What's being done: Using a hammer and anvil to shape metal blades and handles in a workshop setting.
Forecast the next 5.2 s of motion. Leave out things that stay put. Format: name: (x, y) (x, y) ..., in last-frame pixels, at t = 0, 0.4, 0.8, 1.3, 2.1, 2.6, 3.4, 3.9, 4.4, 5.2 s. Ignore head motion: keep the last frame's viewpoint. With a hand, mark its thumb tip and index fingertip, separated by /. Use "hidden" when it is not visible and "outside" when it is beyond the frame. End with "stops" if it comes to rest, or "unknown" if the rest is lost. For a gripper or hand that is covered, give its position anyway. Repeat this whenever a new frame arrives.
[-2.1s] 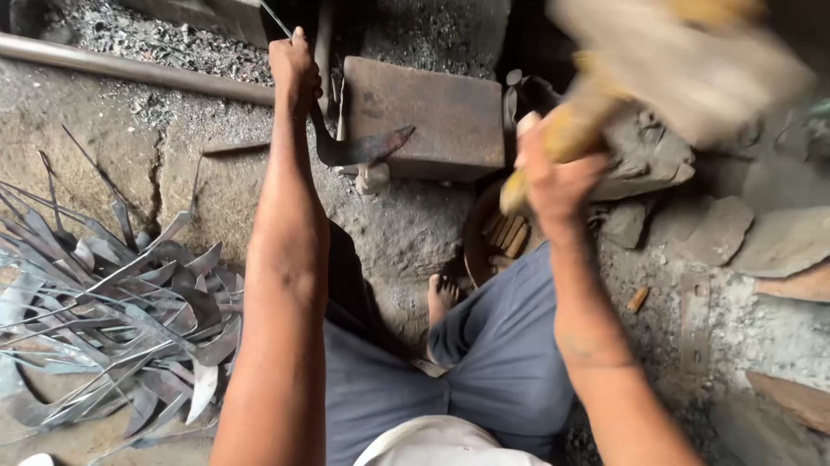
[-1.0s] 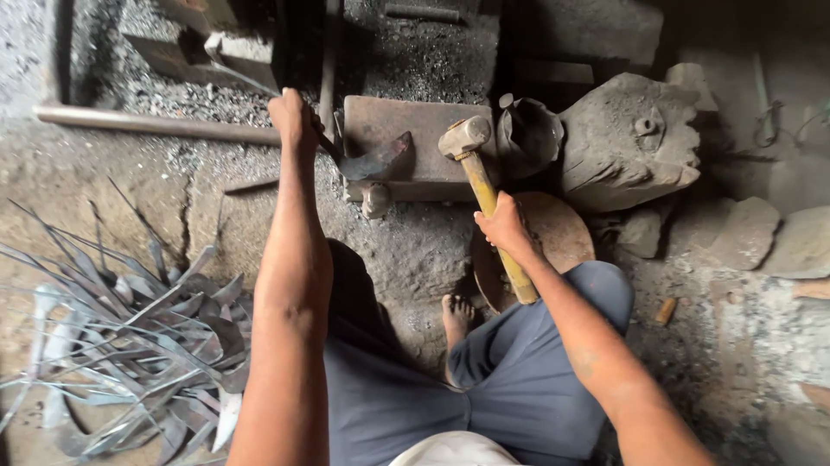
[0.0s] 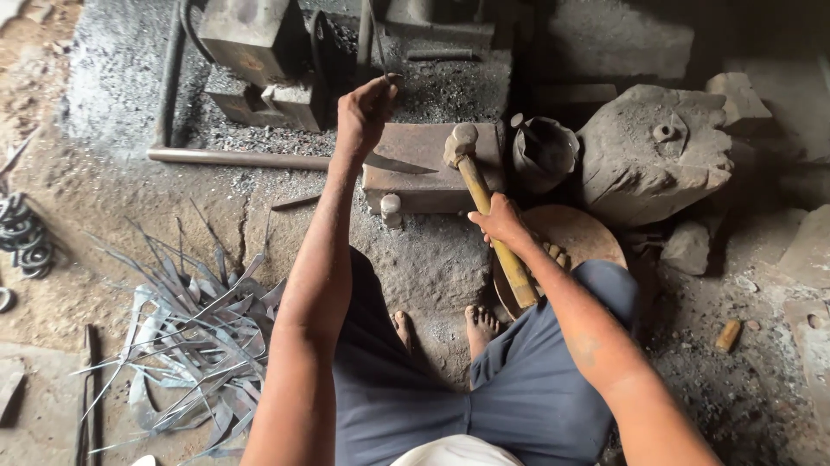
yellow-handled hammer: (482, 199) (471, 190) (479, 153) (468, 193) (471, 187) (468, 172) (499, 133) (458, 184) (485, 163) (460, 210)
curved sickle blade: (373, 159) (377, 173) (382, 167) (386, 154) (362, 167) (387, 177) (389, 175) (380, 171) (412, 174) (399, 170)
left hand: (394, 89)/(396, 74) (383, 120)/(379, 105) (404, 117)/(401, 105) (390, 116)/(389, 117) (371, 219)/(366, 196) (398, 205)/(401, 221) (403, 207)/(403, 225) (397, 202)/(398, 221) (411, 210)/(412, 221) (401, 210)/(408, 223)
right hand: (469, 214)/(484, 214) (453, 191)/(468, 196) (462, 170)/(477, 176) (451, 207)/(468, 199) (456, 198)/(468, 195) (451, 186)/(461, 188) (470, 157)/(477, 165) (444, 204)/(456, 201) (464, 184)/(483, 180) (444, 221)/(452, 223)

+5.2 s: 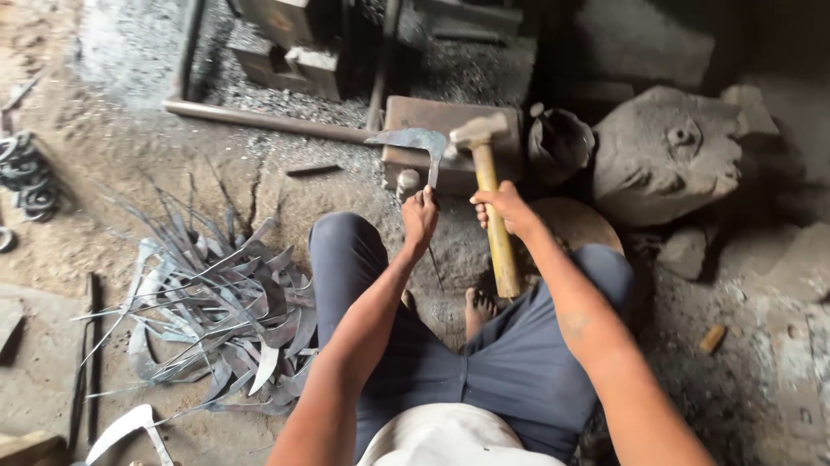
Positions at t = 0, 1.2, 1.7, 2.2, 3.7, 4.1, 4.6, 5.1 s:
yellow-handled hammer: (489, 189) (485, 197) (480, 207) (480, 209) (487, 206) (700, 72) (484, 171) (673, 192)
curved sickle blade: (433, 142) (432, 183) stops
short metal punch: (313, 171) (313, 171) (306, 192) (379, 106) (403, 136) stops
left hand: (428, 185)/(432, 199) (320, 175)/(328, 185) (298, 179)/(292, 186) (394, 111)/(392, 101) (417, 137)/(411, 144) (415, 144)/(408, 148) (417, 137)/(414, 140) (421, 140)/(410, 148)
right hand: (472, 199)/(479, 202) (472, 184)/(474, 194) (467, 193)/(469, 204) (466, 193)/(470, 203) (469, 205)/(476, 209) (492, 181)/(496, 185) (468, 209)/(475, 205) (585, 234)/(599, 230)

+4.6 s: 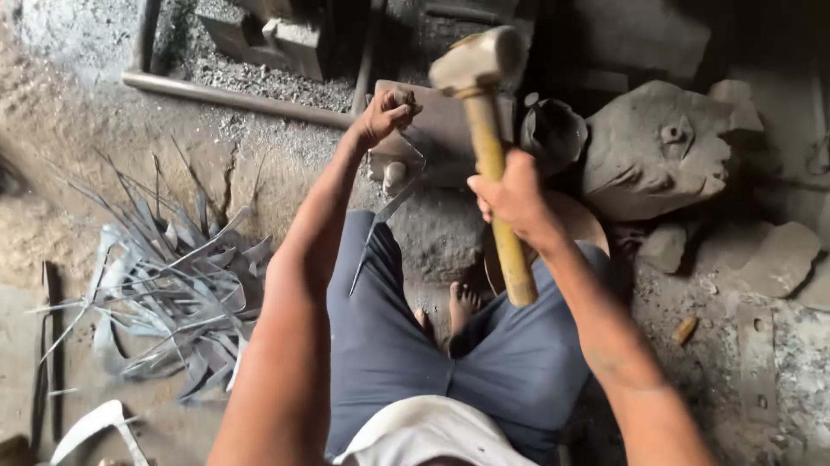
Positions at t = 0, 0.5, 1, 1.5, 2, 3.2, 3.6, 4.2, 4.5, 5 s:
yellow-handled hammer: (488, 149) (694, 186) (558, 172) (486, 165) (704, 194) (548, 160) (751, 231) (702, 90) (498, 169) (699, 208)
short metal punch: (401, 104) (400, 107) (408, 115) (401, 102) (405, 104) (406, 110) (410, 112) (423, 122) (419, 110) (414, 113)
left hand: (412, 107)/(410, 110) (417, 110)/(406, 119) (419, 122)/(404, 129) (412, 106)/(411, 108) (425, 106)/(412, 118) (425, 113)/(410, 126) (424, 117)/(416, 123) (435, 130)/(426, 119) (436, 115)/(423, 125) (430, 117)/(420, 128)
right hand: (468, 189)/(475, 184) (598, 224)/(613, 220) (491, 180)/(502, 175) (472, 202)/(482, 201) (614, 228)/(626, 231) (514, 202)/(524, 198) (658, 236)/(673, 239) (464, 154)/(473, 150) (475, 208)/(484, 209) (605, 238)/(620, 243)

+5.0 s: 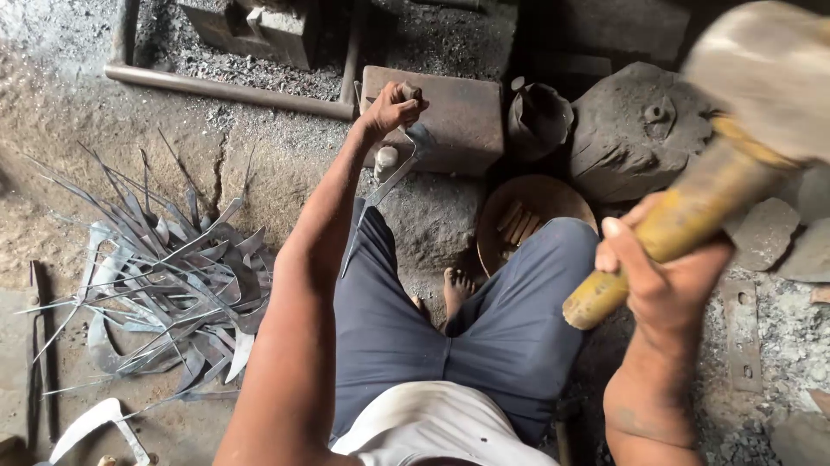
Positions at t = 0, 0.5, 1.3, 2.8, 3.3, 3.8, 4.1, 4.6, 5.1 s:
yellow-handled hammer: (707, 192) (791, 305) (742, 89) (539, 104) (472, 167) (467, 173) (462, 164) (453, 178) (478, 101)
curved sickle blade: (421, 145) (421, 145) (421, 145) (421, 145) (421, 145) (421, 145) (406, 146) (384, 131) (370, 102)
short metal punch: (407, 97) (410, 95) (419, 103) (413, 107) (253, 80) (247, 136) stops
left hand: (423, 101)/(413, 113) (432, 100)/(413, 113) (436, 114)/(422, 116) (429, 116)/(414, 118) (274, 68)/(269, 76) (347, 179)/(359, 196) (329, 165)/(348, 171) (375, 41)/(370, 42) (405, 44)/(393, 46)
right hand: (610, 224)/(626, 228) (729, 266)/(755, 280) (466, 154)/(478, 156) (492, 147)/(503, 149) (461, 183)/(474, 175) (454, 187)/(468, 181) (443, 174)/(459, 172) (449, 141)/(444, 167) (492, 84)/(470, 117)

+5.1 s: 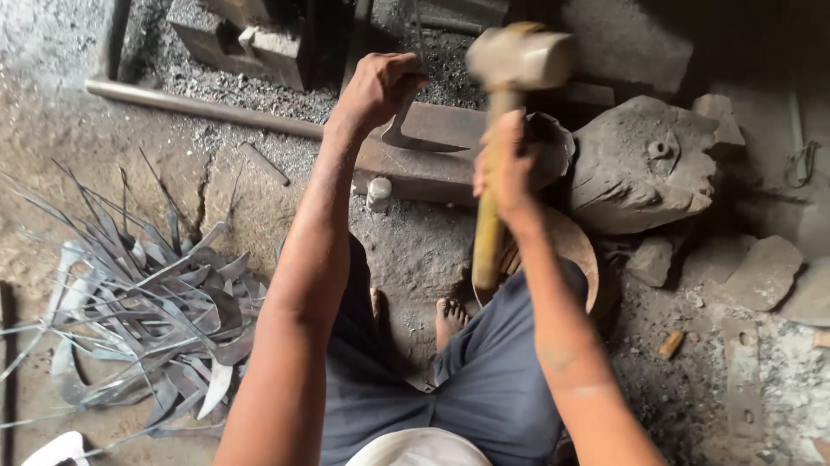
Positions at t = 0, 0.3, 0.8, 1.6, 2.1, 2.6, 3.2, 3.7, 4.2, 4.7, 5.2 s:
yellow-handled hammer: (499, 136) (471, 160) (475, 164) (454, 178) (467, 155) (479, 151) (470, 189) (500, 180) (491, 156) (525, 134) (465, 158)
curved sickle blade: (396, 137) (385, 135) (383, 132) (386, 131) (377, 128) (377, 124) (378, 131) (403, 108) (403, 98) (434, 123) (420, 123)
left hand: (426, 76)/(415, 76) (420, 80)/(410, 81) (420, 81)/(402, 80) (419, 80)/(402, 81) (424, 71)/(420, 68) (426, 72)/(420, 63) (425, 76)/(416, 74) (395, 175)/(392, 148) (404, 169)/(400, 149) (433, 153)/(436, 172) (429, 157)/(427, 178)
right hand: (516, 123)/(489, 149) (473, 135)/(468, 162) (477, 140)/(472, 168) (451, 151)/(457, 176) (468, 136)/(462, 160) (482, 134)/(491, 155) (448, 175)/(467, 185) (483, 167)/(497, 172) (473, 149)/(484, 152) (504, 128)/(519, 133) (453, 167)/(468, 154)

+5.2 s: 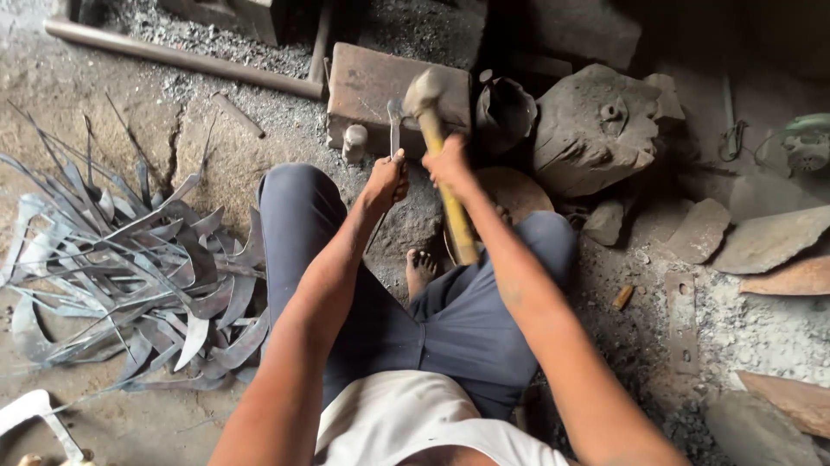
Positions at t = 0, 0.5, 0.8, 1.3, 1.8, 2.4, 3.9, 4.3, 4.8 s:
yellow-handled hammer: (437, 149) (466, 109) (467, 114) (470, 115) (475, 115) (457, 150) (443, 141) stops
curved sickle blade: (394, 111) (387, 107) (379, 102) (373, 102) (369, 105) (401, 97) (387, 56) (357, 56) (335, 134)
left hand: (402, 148)/(400, 169) (395, 147)/(393, 168) (391, 141)/(389, 164) (384, 145)/(384, 165) (379, 146)/(378, 167) (390, 145)/(388, 158) (383, 127)/(388, 116) (284, 88)/(281, 80) (337, 146)/(336, 157)
right hand: (425, 158)/(439, 147) (447, 121)/(455, 127) (448, 122)/(467, 125) (453, 121)/(467, 123) (457, 120)/(464, 123) (442, 150)/(454, 147) (395, 134)/(386, 138) (392, 131)/(395, 151) (479, 132)/(487, 132)

